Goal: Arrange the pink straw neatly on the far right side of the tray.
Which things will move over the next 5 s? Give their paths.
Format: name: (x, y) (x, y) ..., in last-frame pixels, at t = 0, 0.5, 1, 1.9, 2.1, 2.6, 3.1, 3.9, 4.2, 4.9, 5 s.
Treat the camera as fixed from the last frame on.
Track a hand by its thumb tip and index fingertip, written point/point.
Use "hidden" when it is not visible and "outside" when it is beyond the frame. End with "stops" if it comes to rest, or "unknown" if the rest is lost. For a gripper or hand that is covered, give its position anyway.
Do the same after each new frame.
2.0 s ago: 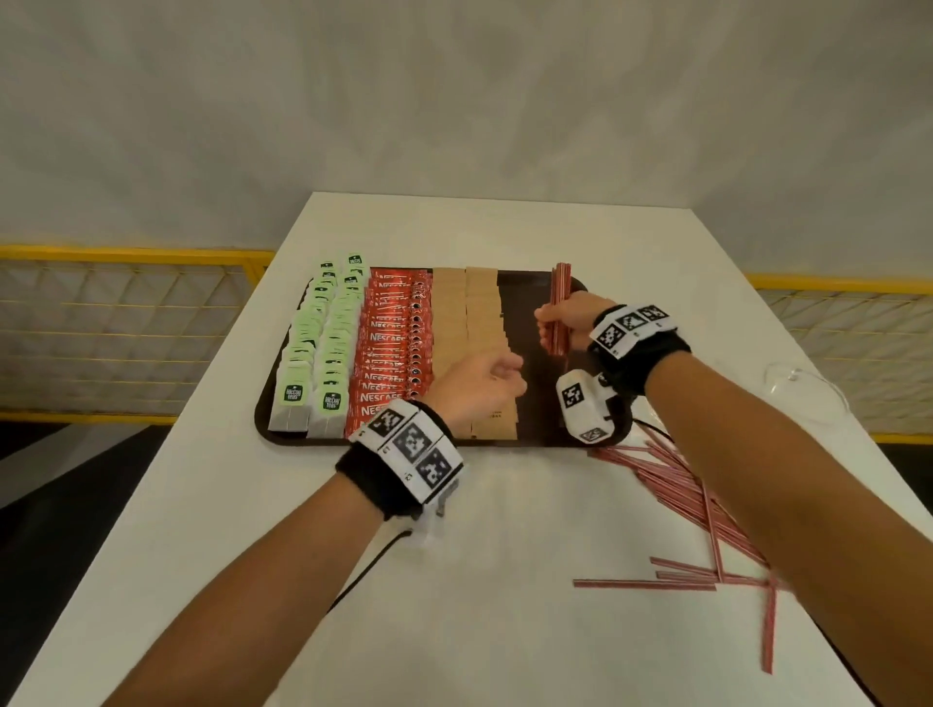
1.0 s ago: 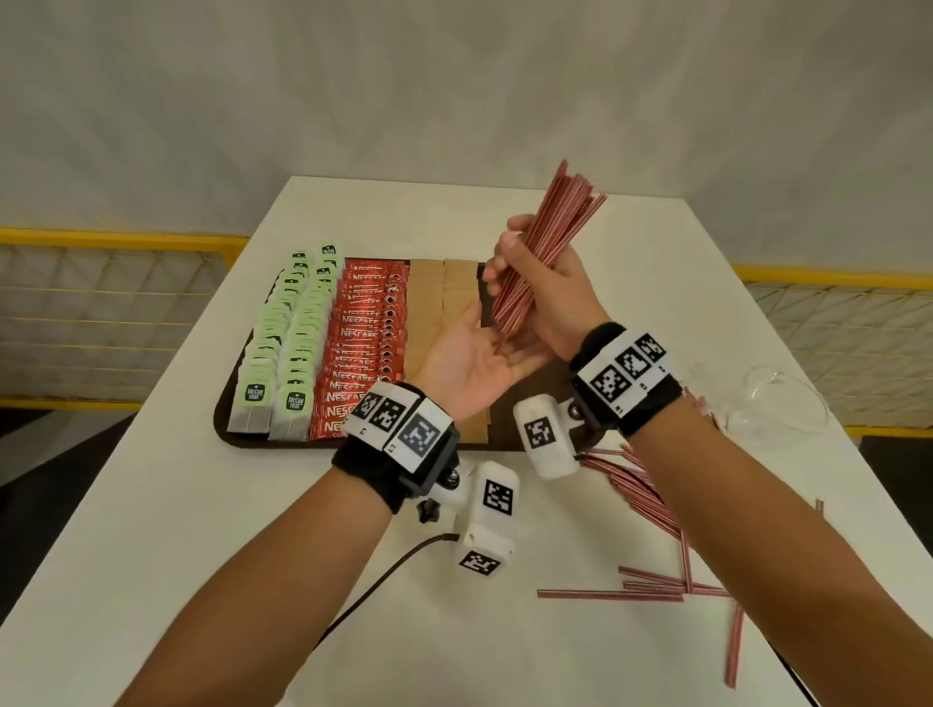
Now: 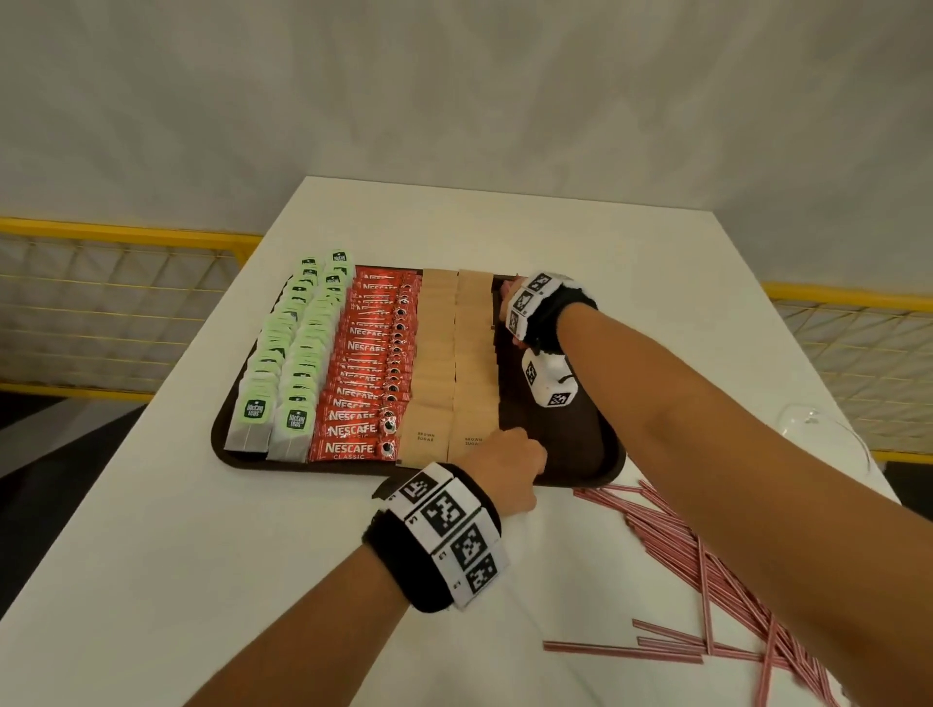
bundle of pink straws: hidden hidden hidden (736, 520) (716, 510) (713, 487) (725, 453) (804, 392) (713, 371) (530, 405) (526, 404)
left hand: (533, 486)/(539, 460) (529, 481)/(536, 461) (533, 481)/(541, 463) (653, 563)/(671, 505) (659, 554)/(679, 520) (655, 547)/(683, 493) (658, 545)/(677, 486) (710, 446)/(704, 433) (603, 417)/(674, 459) (495, 412)/(536, 401) (487, 411)/(525, 399)
right hand: (501, 316)/(504, 303) (522, 327)/(529, 315) (525, 301)/(532, 295) (716, 557)/(771, 551) (696, 550)/(746, 540) (710, 513)/(727, 518) (738, 480)/(741, 476) (768, 409)/(771, 389) (657, 392)/(675, 380) (471, 386)/(500, 389) (467, 381)/(490, 391)

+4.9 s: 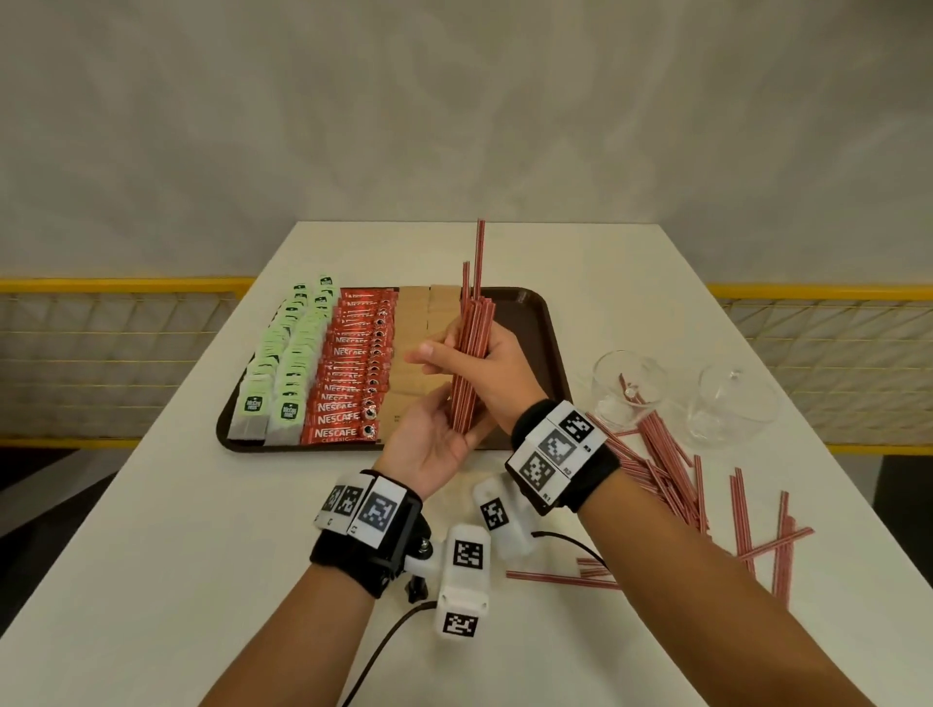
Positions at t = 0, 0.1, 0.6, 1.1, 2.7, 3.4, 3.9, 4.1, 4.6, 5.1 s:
bundle of pink straws: (471, 361) (469, 361) (451, 354) (444, 356) (513, 328) (500, 323) (511, 326) stops
bundle of pink straws: hidden hidden hidden hidden hidden hidden (633, 485) (633, 485) (635, 493) (617, 497)
left hand: (451, 380)/(484, 368) (444, 380)/(477, 369) (426, 383)/(459, 378) (417, 382)/(447, 377) (498, 439)/(513, 434) (507, 442)/(518, 434) (576, 592)/(617, 466) (569, 591)/(606, 457) (606, 551)/(611, 449) (599, 513)/(609, 490)
right hand: (422, 349)/(444, 348) (418, 345)/(436, 350) (413, 290)/(470, 217) (405, 316)/(422, 285) (504, 305)/(513, 306) (473, 323)/(468, 330) (706, 502)/(709, 489) (744, 576)/(778, 541) (690, 531)/(698, 488) (636, 549)/(655, 488)

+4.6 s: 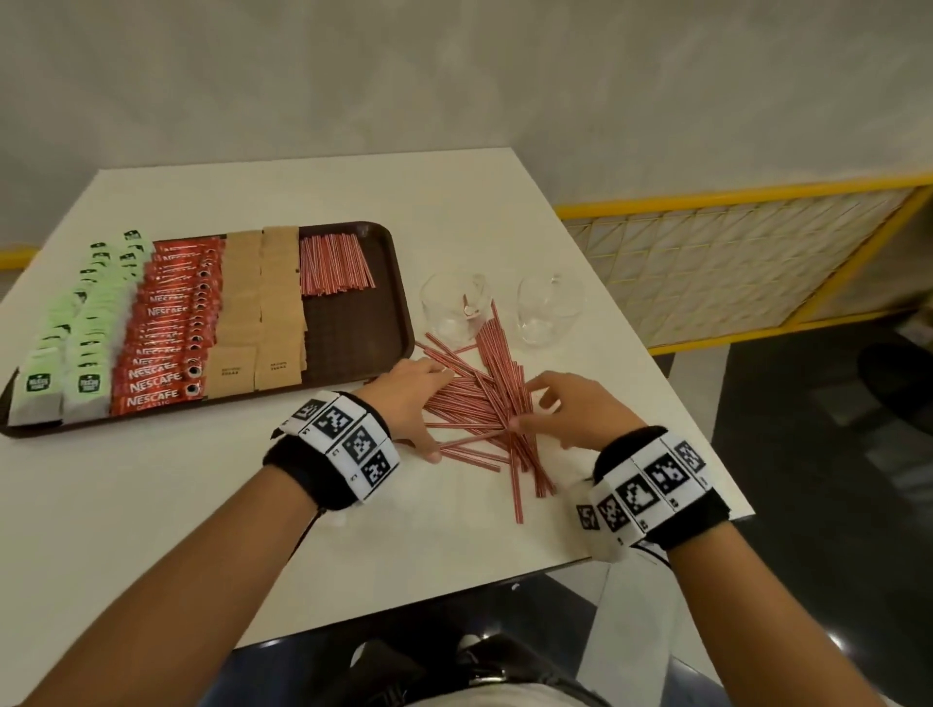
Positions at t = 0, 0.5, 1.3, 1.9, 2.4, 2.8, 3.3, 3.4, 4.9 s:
bundle of pink straws: (469, 399) (456, 407) (457, 381) (455, 384) (450, 373) (444, 359) (421, 301) (424, 308) (363, 225)
bundle of pink straws: (506, 386) (485, 364) (478, 345) (481, 349) (466, 334) stops
left hand: (443, 456)/(450, 365) (436, 424)/(450, 403) (452, 397)/(461, 381) (459, 413)/(462, 363) (461, 375)/(466, 353) (428, 347)/(431, 343) (384, 186)/(396, 172) (397, 187)/(426, 198) (302, 313)/(347, 316)
right hand: (506, 422)/(522, 384) (469, 448)/(489, 392) (446, 398)/(481, 386) (461, 408)/(491, 405) (468, 384)/(476, 386) (427, 371)/(428, 359) (413, 335)/(437, 348) (400, 332)/(422, 343) (317, 193)/(319, 226)

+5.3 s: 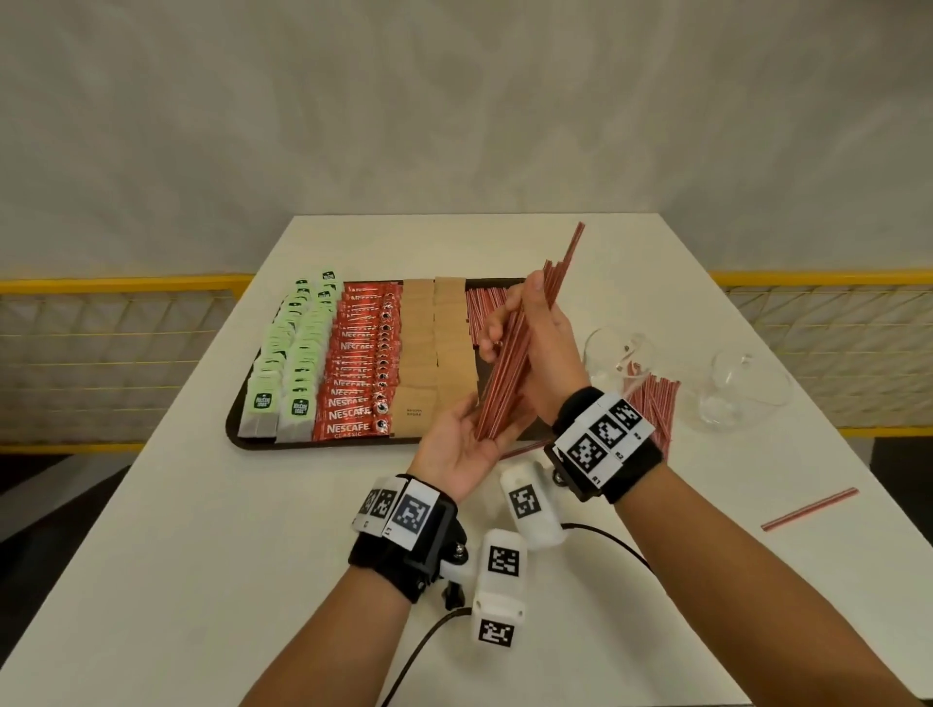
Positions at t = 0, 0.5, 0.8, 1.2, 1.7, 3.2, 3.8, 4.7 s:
bundle of pink straws: (519, 350) (488, 355) (480, 358) (474, 349) (536, 313) (526, 315) (535, 320) (535, 320)
bundle of pink straws: (655, 408) (655, 408) (655, 408) (655, 408) (655, 408) (655, 408) (651, 434) (629, 482)
left hand: (478, 391)/(514, 390) (459, 387)/(494, 384) (454, 384)/(488, 377) (445, 363)/(471, 349) (500, 370)/(513, 374) (507, 428)/(518, 429) (591, 528)/(567, 460) (659, 521)/(611, 459)
right hand: (526, 264)/(504, 306) (488, 250)/(508, 218) (462, 283)/(469, 281) (434, 342)/(435, 358) (509, 314)/(517, 322) (495, 281)/(506, 285) (626, 432)/(628, 421) (644, 428)/(618, 416)

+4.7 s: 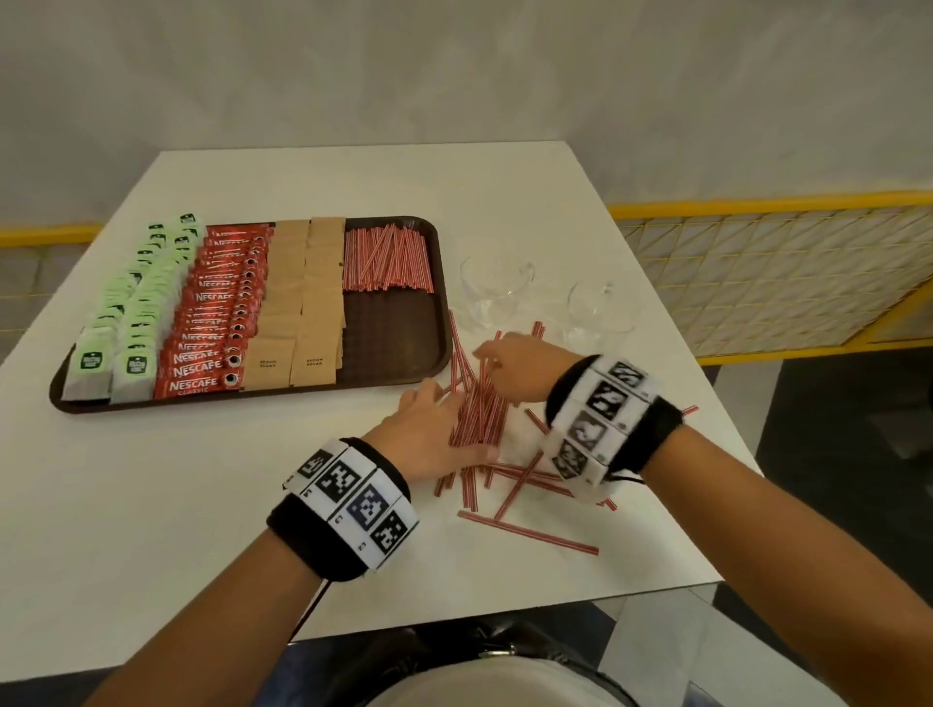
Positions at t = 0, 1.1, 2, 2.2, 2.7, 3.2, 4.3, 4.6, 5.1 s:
bundle of pink straws: (481, 415) (526, 426) (505, 461) (505, 463) (492, 465) (498, 466) (521, 452) (509, 460) (485, 461)
left hand: (500, 450)/(472, 395) (539, 565)/(494, 413) (520, 527)/(458, 402) (512, 524)/(454, 416) (458, 544)/(442, 440) (457, 522)/(439, 426) (502, 518)/(510, 398) (503, 499)/(491, 422) (449, 516)/(446, 437)
right hand: (494, 362)/(479, 352) (616, 452)/(600, 424) (491, 394)/(480, 385) (488, 388)/(473, 364) (482, 357)/(448, 304) (497, 389)/(467, 361) (585, 499)/(568, 439) (562, 436)/(547, 433) (534, 498)/(497, 406)

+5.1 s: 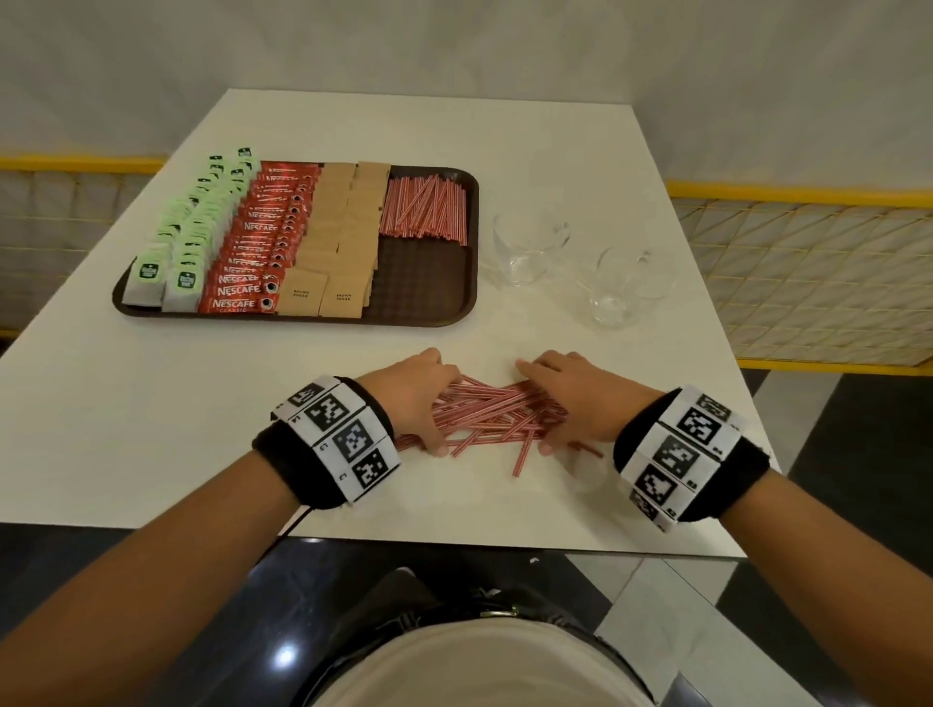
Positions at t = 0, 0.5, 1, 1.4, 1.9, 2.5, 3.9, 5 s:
bundle of pink straws: (491, 410) (470, 402) (457, 378) (447, 295) (480, 143) (424, 190) (455, 249) (435, 267)
left hand: (449, 454)/(458, 383) (455, 418)/(458, 396) (450, 368)/(455, 328) (333, 251)/(328, 236) (393, 264)/(437, 304) (394, 281)/(431, 281) (440, 289)/(473, 284) (439, 294)/(450, 288)
right hand: (534, 450)/(511, 359) (490, 407)/(481, 380) (461, 380)/(469, 354) (464, 321)/(464, 322) (448, 174)/(446, 161) (402, 221)/(403, 204) (428, 206)/(431, 192) (396, 216)/(392, 268)

